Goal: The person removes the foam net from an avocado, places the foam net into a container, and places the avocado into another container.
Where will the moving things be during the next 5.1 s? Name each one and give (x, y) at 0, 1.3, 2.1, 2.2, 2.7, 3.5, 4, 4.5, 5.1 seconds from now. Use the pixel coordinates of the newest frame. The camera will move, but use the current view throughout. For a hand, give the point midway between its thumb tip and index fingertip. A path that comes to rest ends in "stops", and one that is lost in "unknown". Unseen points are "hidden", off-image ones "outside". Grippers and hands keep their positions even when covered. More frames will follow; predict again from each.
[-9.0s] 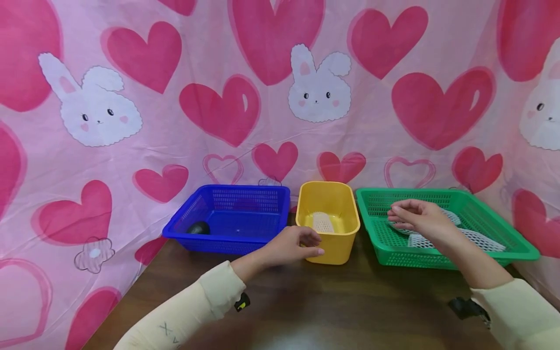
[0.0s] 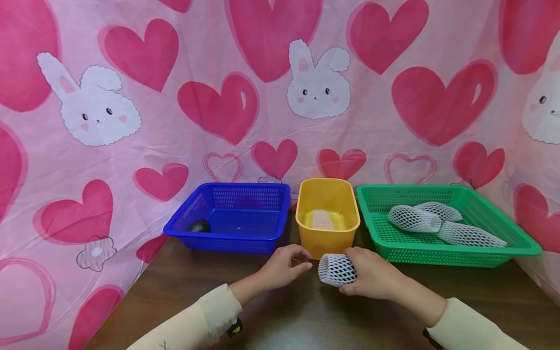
white foam net: (339, 270) (329, 280) (335, 283) (335, 283) (338, 283) (338, 282) (338, 283) (336, 282) (335, 279)
dark green avocado: (344, 271) (333, 280) (338, 283) (338, 283) (339, 283) (339, 282) (338, 283) (333, 281) (319, 275)
left hand: (312, 266) (314, 281) (316, 283) (317, 284) (321, 287) (331, 285) (331, 286) (326, 284) (318, 278)
right hand: (341, 276) (330, 283) (343, 288) (344, 289) (343, 290) (343, 291) (343, 291) (345, 291) (346, 286)

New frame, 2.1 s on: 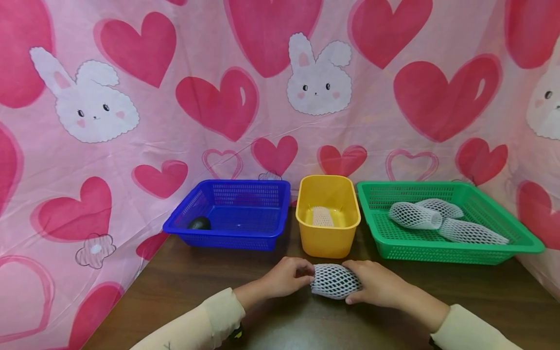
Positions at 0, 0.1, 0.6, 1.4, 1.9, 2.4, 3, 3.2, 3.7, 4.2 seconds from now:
dark green avocado: (338, 281) (338, 281) (340, 281) (339, 280) (338, 281) (333, 278) (319, 273) (318, 272) (314, 272) (310, 271)
left hand: (316, 281) (317, 282) (321, 284) (331, 283) (331, 284) (326, 282) (319, 276) (318, 276) (315, 277) (310, 274)

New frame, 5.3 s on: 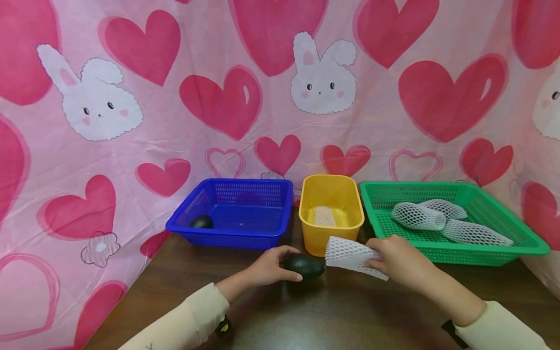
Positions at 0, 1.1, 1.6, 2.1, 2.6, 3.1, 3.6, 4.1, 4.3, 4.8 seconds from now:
white foam net: (353, 256) (347, 202) (339, 187) (336, 182) (335, 186) (333, 193) (332, 198) (332, 205) (332, 208) (343, 217)
right hand: (366, 263) (361, 212) (348, 192) (347, 192) (343, 196) (341, 202) (340, 205) (337, 214) (336, 212) (338, 206)

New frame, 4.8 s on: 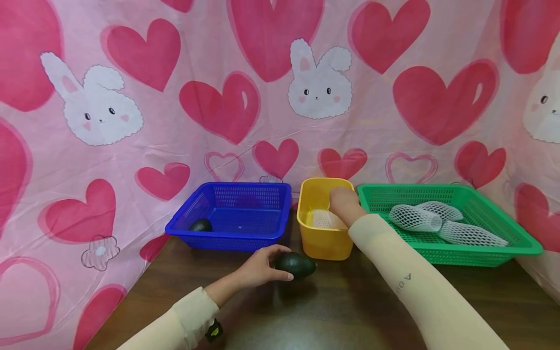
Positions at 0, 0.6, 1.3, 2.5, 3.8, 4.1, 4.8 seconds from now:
dark green avocado: (294, 264) (289, 259) (277, 239) (244, 213) (226, 217) (225, 222) (227, 224)
left hand: (292, 267) (286, 260) (274, 240) (241, 214) (222, 218) (221, 227) (222, 228)
right hand: (335, 208) (335, 202) (318, 206) (277, 241) (276, 235) stops

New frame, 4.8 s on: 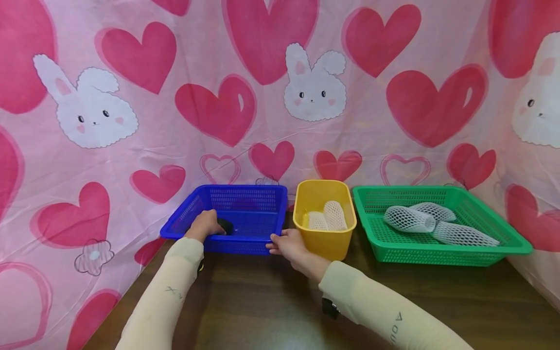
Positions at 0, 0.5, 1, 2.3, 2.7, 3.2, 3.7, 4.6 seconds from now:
left hand: (218, 231) (220, 229) (221, 230) (224, 229) (225, 228) (225, 226) (226, 215) (246, 214)
right hand: (272, 237) (273, 238) (272, 238) (273, 238) (274, 238) (276, 241) (281, 241) (305, 217)

